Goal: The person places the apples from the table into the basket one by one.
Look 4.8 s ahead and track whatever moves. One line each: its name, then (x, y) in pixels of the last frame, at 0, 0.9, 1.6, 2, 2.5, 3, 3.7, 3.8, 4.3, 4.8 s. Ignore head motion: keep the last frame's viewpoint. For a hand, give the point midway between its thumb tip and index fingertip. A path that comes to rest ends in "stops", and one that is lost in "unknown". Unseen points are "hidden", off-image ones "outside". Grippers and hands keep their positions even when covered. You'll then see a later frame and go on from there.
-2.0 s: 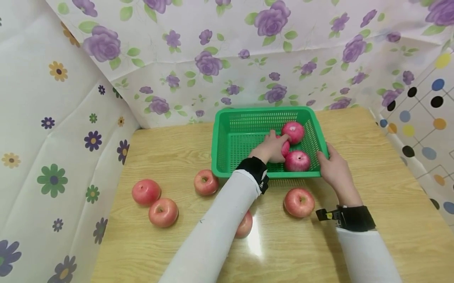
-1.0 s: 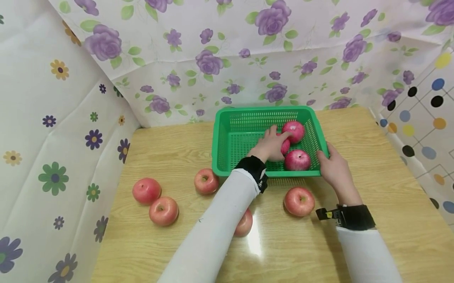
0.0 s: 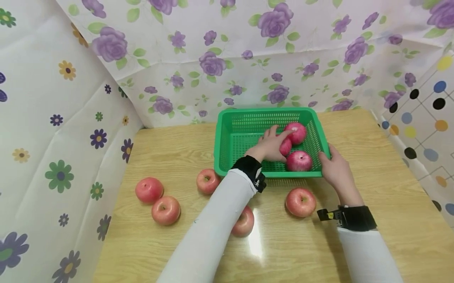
red apple: (150, 190) (150, 190) (150, 190) (150, 190) (150, 190) (150, 190) (147, 187) (147, 186) (145, 185) (143, 178)
left hand: (286, 145) (262, 141) (169, 154) (149, 167) (149, 171) (153, 175) (155, 179) (154, 179) (150, 179) (149, 173)

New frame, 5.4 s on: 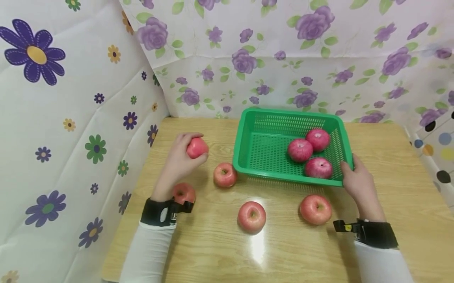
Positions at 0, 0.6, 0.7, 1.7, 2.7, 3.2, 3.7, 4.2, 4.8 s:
red apple: (196, 149) (255, 156) (261, 157) (284, 160) (288, 163) stops
left hand: (203, 145) (260, 154) (266, 154) (287, 160) (292, 162) (293, 165) (290, 164) (290, 161) (290, 159)

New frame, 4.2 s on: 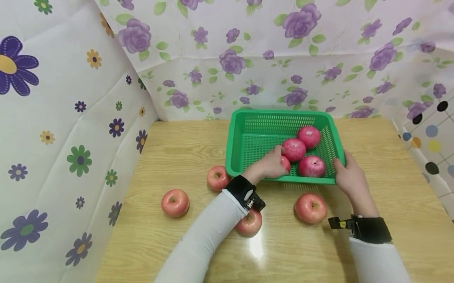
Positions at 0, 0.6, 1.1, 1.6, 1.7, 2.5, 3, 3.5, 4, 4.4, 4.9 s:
pinkish-red apple: (175, 203) (175, 203) (175, 203) (175, 203) (175, 203) (175, 202) (175, 201) (175, 199) (179, 184) (186, 174) (230, 144)
left hand: (282, 161) (283, 159) (282, 144) (203, 149) (186, 161) (186, 196) (185, 202) (183, 197) (187, 181) (194, 169) (236, 143)

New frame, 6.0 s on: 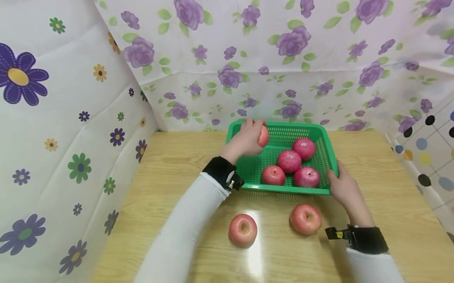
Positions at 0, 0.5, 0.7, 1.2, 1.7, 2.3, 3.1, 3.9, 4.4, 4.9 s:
pinkish-red apple: (260, 136) (269, 138) (272, 144) (273, 147) stops
left hand: (259, 136) (270, 138) (274, 143) (275, 145) (276, 147) (273, 143) (244, 130) (215, 171) (219, 181) (216, 182)

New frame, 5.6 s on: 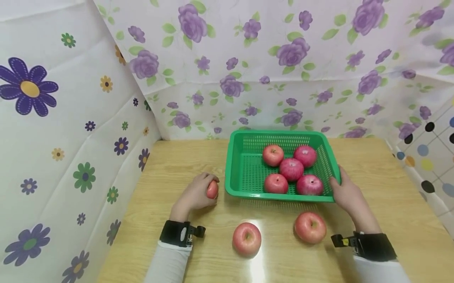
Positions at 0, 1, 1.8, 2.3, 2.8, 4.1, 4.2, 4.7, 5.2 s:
pinkish-red apple: (209, 189) (205, 176) (218, 169) (225, 163) (236, 157) (263, 165) stops
left hand: (215, 189) (212, 173) (224, 164) (231, 164) (238, 156) (264, 161) (264, 163) (263, 166) (263, 166)

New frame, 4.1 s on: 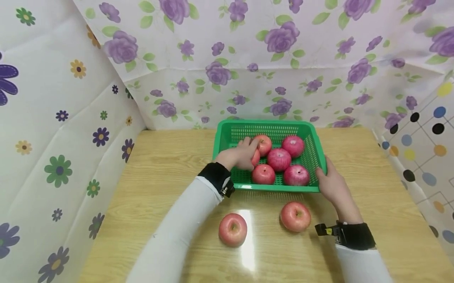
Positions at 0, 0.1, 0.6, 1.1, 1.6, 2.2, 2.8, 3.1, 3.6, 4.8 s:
left hand: (252, 153) (252, 154) (251, 157) (251, 158) (250, 157) (250, 157) (250, 157) (248, 155) (205, 147) (220, 170)

